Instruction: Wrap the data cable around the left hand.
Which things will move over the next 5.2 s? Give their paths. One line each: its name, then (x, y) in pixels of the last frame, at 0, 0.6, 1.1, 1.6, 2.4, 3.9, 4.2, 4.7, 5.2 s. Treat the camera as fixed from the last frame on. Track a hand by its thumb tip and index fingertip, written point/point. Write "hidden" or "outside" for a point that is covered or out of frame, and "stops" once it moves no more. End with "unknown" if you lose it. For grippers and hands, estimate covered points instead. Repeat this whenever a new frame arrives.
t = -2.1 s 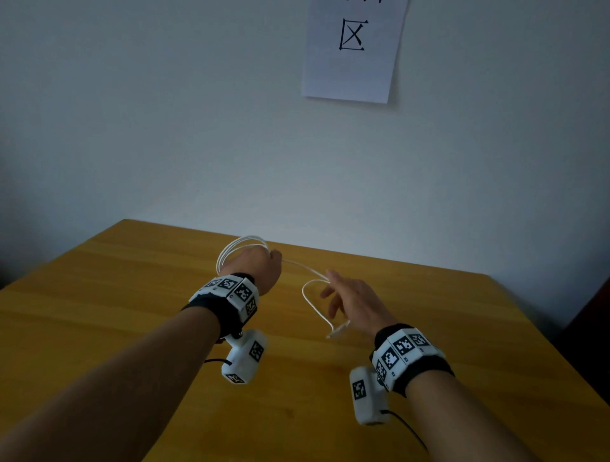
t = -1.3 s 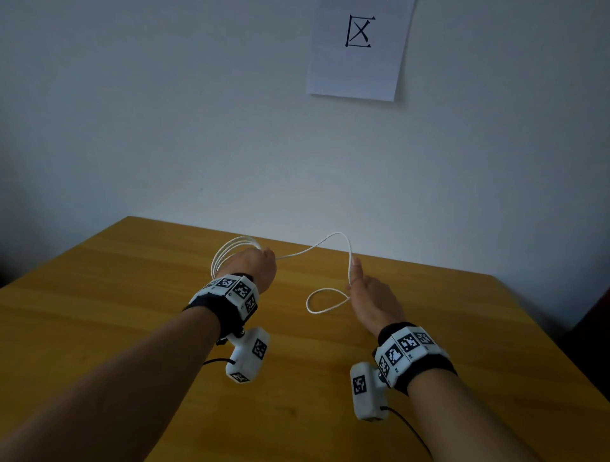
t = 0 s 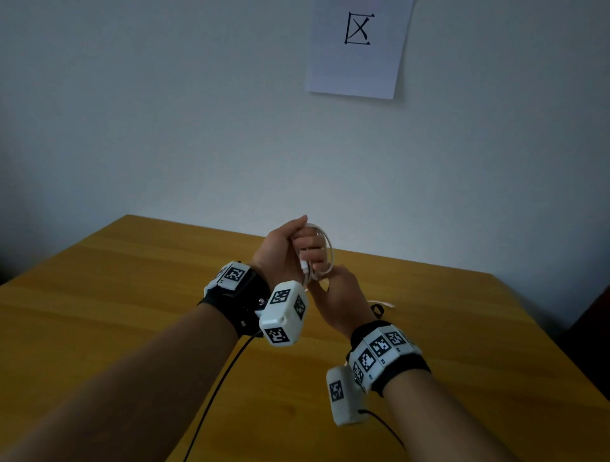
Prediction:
white data cable: (320, 252) (284, 240) (281, 256) (284, 290) (301, 255) (305, 293) (319, 267) (301, 240) (282, 239)
left hand: (313, 220)/(295, 238) (313, 223)/(330, 255) (316, 260)/(300, 277) (307, 264)/(272, 284) (303, 216)/(303, 240) (312, 270)/(282, 276) (315, 237)/(290, 253) (291, 205)/(298, 223) (310, 229)/(324, 251)
right hand: (305, 270)/(307, 283) (305, 282)/(305, 293) (300, 286)/(297, 292) (317, 268)/(312, 275) (294, 291)/(292, 300) (321, 262)/(319, 284) (317, 260)/(309, 273) (300, 277)/(309, 302) (297, 292)/(289, 283)

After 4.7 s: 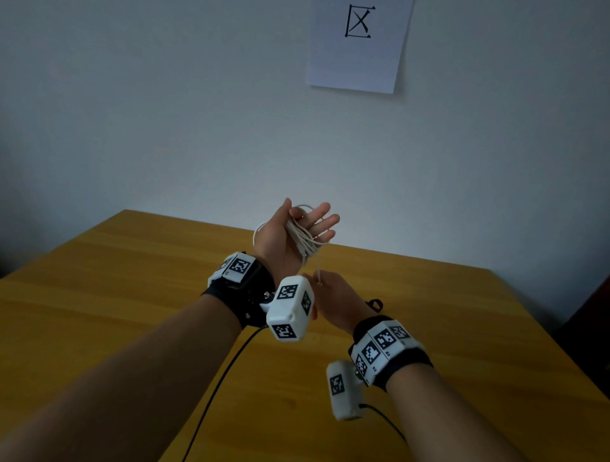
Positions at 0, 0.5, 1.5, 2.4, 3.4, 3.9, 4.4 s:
white data cable: (301, 234) (281, 234) (301, 292) (269, 254) (319, 313) (310, 305) (321, 295)
left hand: (291, 199)/(298, 217) (310, 223)/(324, 246) (316, 267)/(282, 280) (306, 244)/(296, 281) (333, 277)/(306, 287) (329, 252)/(305, 279) (328, 253)/(323, 284)
right hand: (300, 272)/(309, 297) (297, 287)/(289, 277) (332, 260)/(323, 266) (296, 298)/(294, 312) (302, 276)/(311, 292) (311, 266)/(309, 281) (328, 265)/(328, 283)

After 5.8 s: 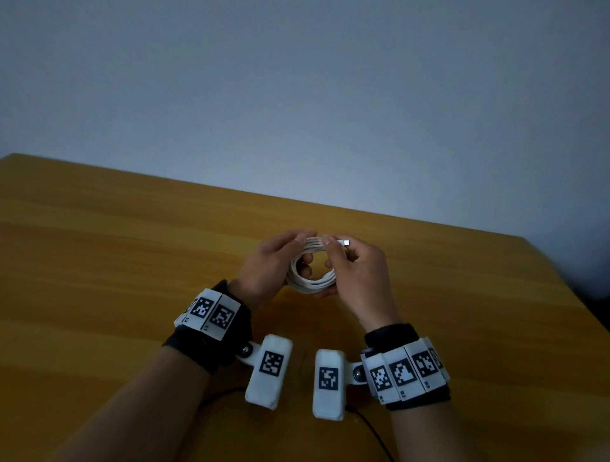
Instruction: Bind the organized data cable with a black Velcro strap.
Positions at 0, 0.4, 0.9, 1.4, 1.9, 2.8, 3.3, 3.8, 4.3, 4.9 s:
black Velcro strap: (385, 308) (385, 308) (385, 308) (389, 319) (377, 328) (339, 263) (364, 255) (337, 247) (334, 252) (325, 261)
left hand: (301, 237)/(317, 238) (303, 243)/(318, 242) (293, 244)/(304, 244) (292, 245)/(305, 247) (292, 245)/(305, 247) (293, 244)/(305, 245) (293, 243)/(305, 244) (304, 245)/(315, 245) (311, 245)/(324, 244) (313, 244)/(322, 242)
right hand: (325, 237)/(320, 239) (323, 240)/(319, 239) (374, 263)/(366, 264) (369, 309)/(368, 302) (377, 327)/(369, 310) (338, 258)/(340, 253) (347, 235)/(351, 229) (333, 243)/(323, 213) (329, 243)/(317, 220) (316, 259)/(317, 224)

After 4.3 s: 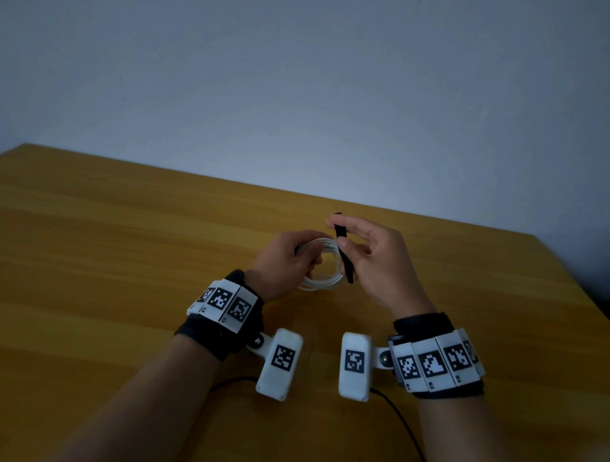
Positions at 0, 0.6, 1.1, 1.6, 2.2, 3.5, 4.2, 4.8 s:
white data cable: (322, 264) (324, 264) (325, 265) (325, 266) (326, 264) (331, 266) stops
black Velcro strap: (344, 246) (335, 254) (333, 259) (333, 260) (340, 253) (339, 242) stops
left hand: (321, 239)/(334, 238) (323, 238)/(332, 235) (322, 237)/(330, 223) (319, 236)/(333, 236) (321, 234)/(331, 240) (325, 235)/(338, 244) (317, 228)/(332, 235) (322, 230)/(336, 238)
right hand: (339, 237)/(328, 213) (326, 253)/(327, 217) (325, 254)/(318, 234) (319, 252)/(340, 233) (335, 267)/(340, 228) (323, 252)/(334, 236) (313, 267)/(342, 233) (327, 248)/(333, 244)

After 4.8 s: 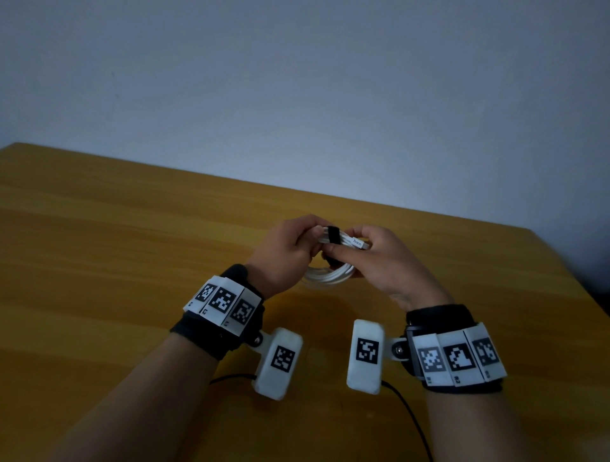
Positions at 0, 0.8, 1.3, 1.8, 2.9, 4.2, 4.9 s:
white data cable: (332, 258) (334, 260) (333, 253) (337, 259) (335, 259) (327, 280) (324, 269)
left hand: (319, 225)/(333, 234) (318, 226)/(332, 237) (314, 221)/(328, 231) (324, 223)/(337, 236) (322, 223)/(335, 234) (324, 241)/(323, 253) (319, 228)/(316, 241)
right hand: (324, 244)/(330, 240) (325, 253)/(335, 263) (353, 209)/(327, 248) (341, 220)/(323, 247) (338, 224)/(327, 251) (340, 237)/(365, 219) (330, 240)/(336, 225)

